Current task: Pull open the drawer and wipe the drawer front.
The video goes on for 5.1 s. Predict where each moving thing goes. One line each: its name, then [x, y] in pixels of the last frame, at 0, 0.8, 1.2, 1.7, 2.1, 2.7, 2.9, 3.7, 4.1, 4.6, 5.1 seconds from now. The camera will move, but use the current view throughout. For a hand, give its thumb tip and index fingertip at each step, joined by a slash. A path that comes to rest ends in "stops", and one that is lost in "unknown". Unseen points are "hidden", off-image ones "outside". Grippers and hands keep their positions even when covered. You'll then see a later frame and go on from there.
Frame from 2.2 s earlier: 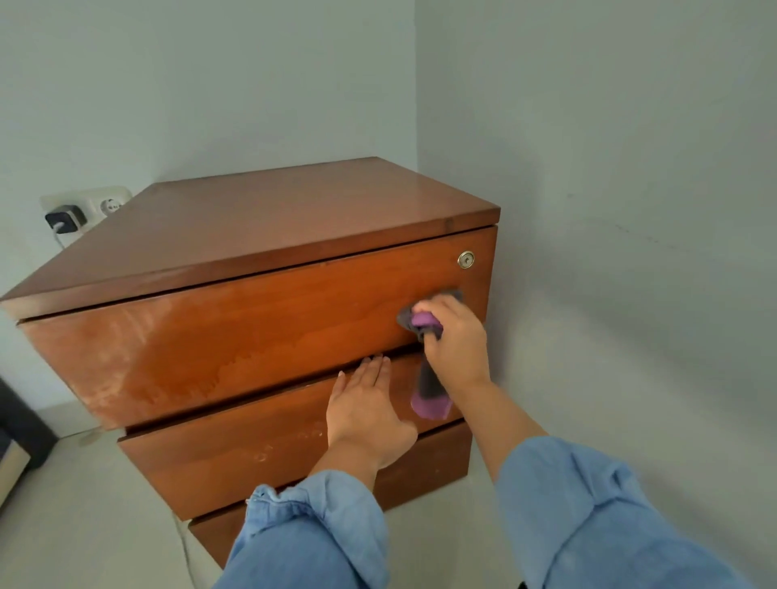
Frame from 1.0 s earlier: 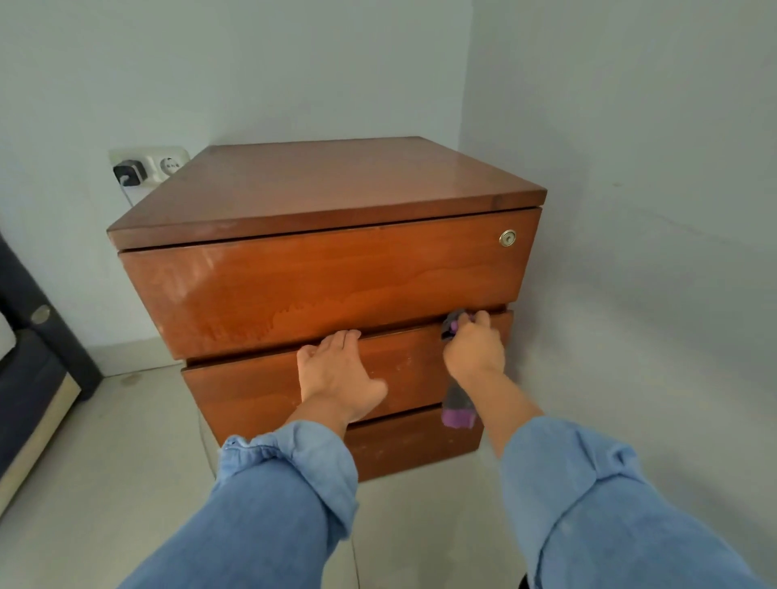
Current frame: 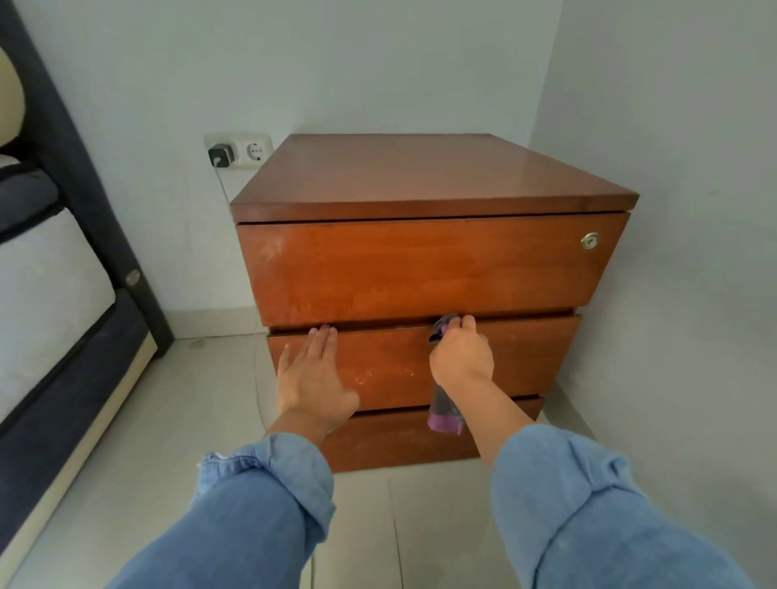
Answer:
grey and purple cloth: [442, 381] [337, 388] [312, 390] [303, 388] [298, 383] [320, 371] [326, 387] [355, 411] [375, 404] [407, 415] [439, 370]
left hand: [350, 384]/[333, 322] [273, 360]/[284, 339] [264, 346]/[285, 348] [273, 357]/[287, 354] [265, 367]/[282, 357] [260, 399]/[282, 390] [265, 400]/[289, 386] [286, 412]/[294, 391] [332, 456]/[338, 428] [379, 450]/[375, 404] [415, 442]/[413, 402]
right hand: [446, 343]/[460, 318] [333, 358]/[330, 320] [305, 357]/[299, 327] [289, 357]/[276, 323] [307, 363]/[289, 318] [315, 387]/[284, 370] [330, 410]/[294, 390] [365, 406]/[348, 391] [389, 405]/[372, 381] [418, 413]/[401, 394] [455, 359]/[440, 335]

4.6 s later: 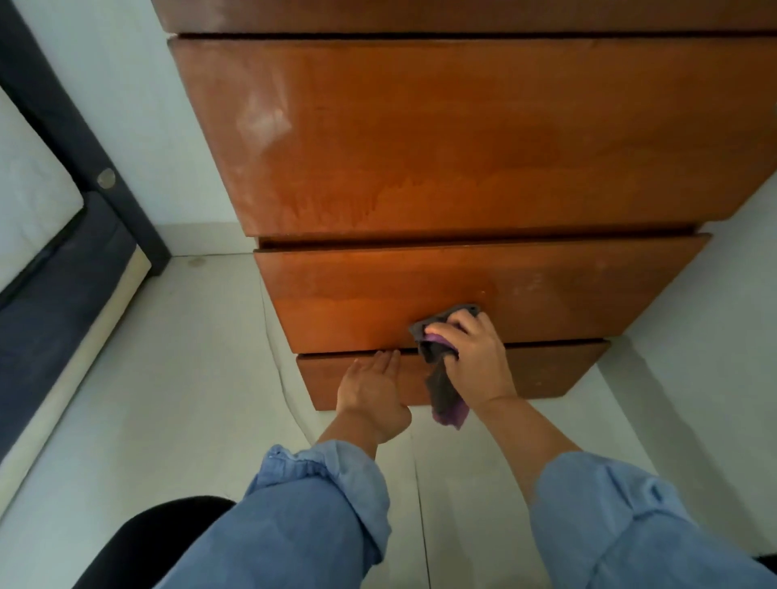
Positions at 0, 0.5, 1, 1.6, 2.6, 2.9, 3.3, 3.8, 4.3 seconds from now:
grey and purple cloth: [441, 358] [493, 305] [473, 362] [488, 351] [488, 343] [546, 308] [523, 364] [607, 286] [593, 352]
left hand: [404, 396]/[400, 341] [449, 389]/[447, 340] [439, 395]/[449, 347] [451, 395]/[452, 343] [454, 396]/[451, 345] [483, 396]/[479, 356] [485, 401]/[483, 343] [525, 400]/[514, 342] [527, 398]/[515, 339]
right hand: [455, 355]/[434, 332] [517, 291]/[498, 256] [485, 370]/[467, 343] [492, 340]/[485, 314] [492, 334]/[487, 306] [569, 308]/[558, 270] [534, 363]/[524, 338] [621, 293]/[623, 248] [613, 343]/[604, 314]

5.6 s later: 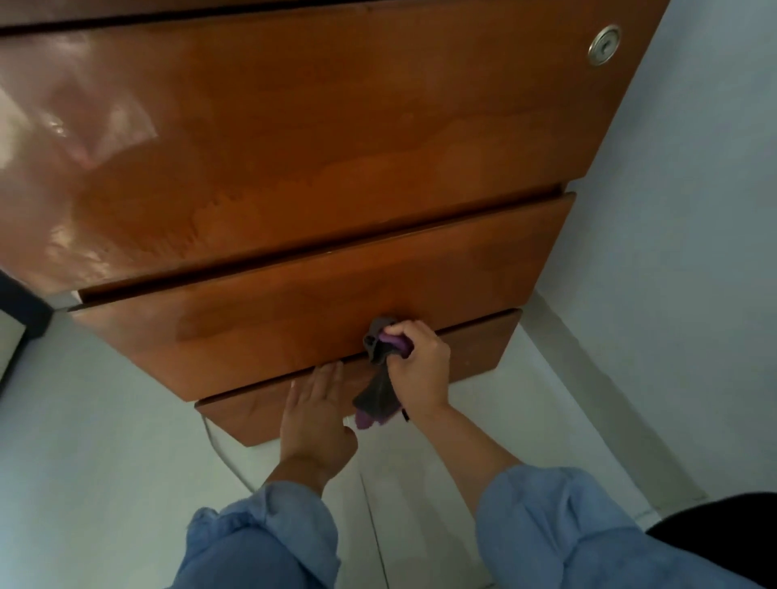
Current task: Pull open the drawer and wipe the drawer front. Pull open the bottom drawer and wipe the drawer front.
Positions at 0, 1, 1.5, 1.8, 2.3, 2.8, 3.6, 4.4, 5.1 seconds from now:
grey and purple cloth: [380, 370] [470, 399] [487, 408] [486, 398] [505, 375] [521, 340] [431, 402] [314, 438] [411, 454]
wooden drawer: [354, 381] [358, 385] [365, 402] [366, 404] [371, 403] [379, 401] [369, 403] [360, 404] [360, 410]
left hand: [343, 414]/[339, 350] [286, 438]/[249, 386] [284, 422]/[252, 384] [283, 422]/[252, 384] [401, 413]/[386, 349] [405, 425]/[389, 349] [313, 448]/[291, 379] [194, 439]/[203, 418] [249, 432]/[263, 417]
right hand: [394, 357]/[380, 334] [452, 382]/[463, 319] [458, 372]/[462, 326] [459, 364]/[462, 328] [530, 346]/[497, 347] [530, 316]/[518, 313] [438, 413]/[436, 339] [331, 452]/[314, 376] [406, 413]/[402, 433]

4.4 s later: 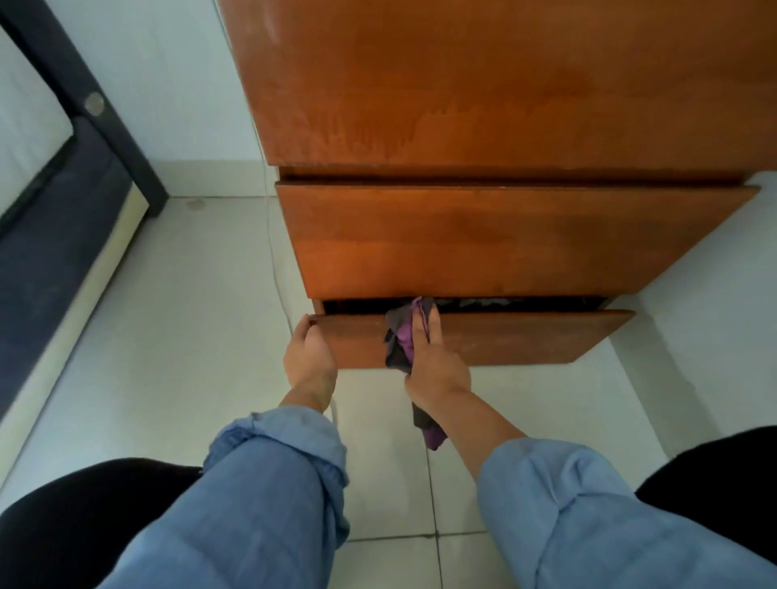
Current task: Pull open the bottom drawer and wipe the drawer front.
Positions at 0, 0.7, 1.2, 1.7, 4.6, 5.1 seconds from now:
grey and purple cloth: [409, 358] [486, 397] [508, 346] [532, 357] [394, 379] [375, 377]
wooden drawer: [461, 339] [462, 341] [458, 331] [459, 323] stops
left hand: [313, 329]/[315, 315] [363, 334]/[374, 326] [389, 313]/[386, 317] [408, 312]/[405, 304] [354, 342]/[366, 302] [303, 327]/[307, 298]
right hand: [420, 374]/[420, 305] [492, 361]/[478, 378] [518, 320]/[505, 328] [560, 346]/[526, 343] [413, 357]/[389, 363] unknown

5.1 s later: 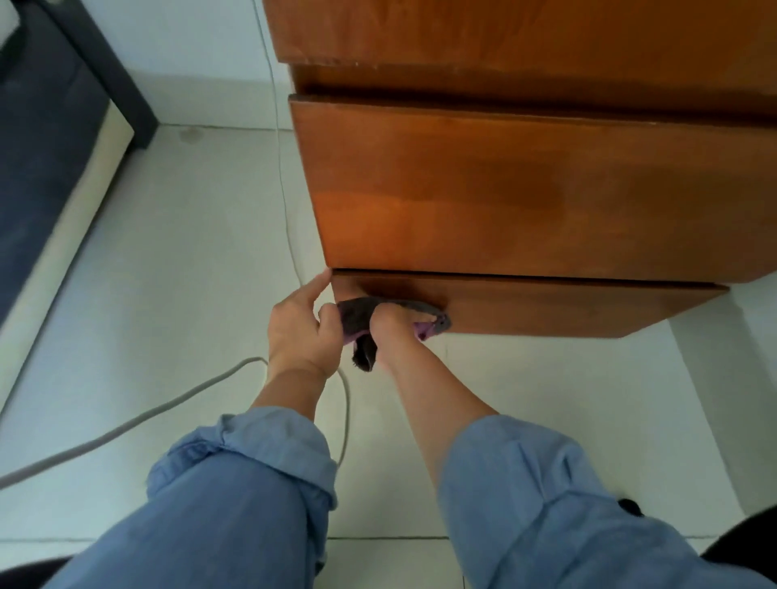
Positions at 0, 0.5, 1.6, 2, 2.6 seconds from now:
grey and purple cloth: [403, 363] [380, 361] [350, 391] [377, 374] hidden
left hand: [322, 307]/[327, 267] [320, 293]/[332, 270] [285, 354]/[279, 369] [364, 340]/[360, 342] unknown

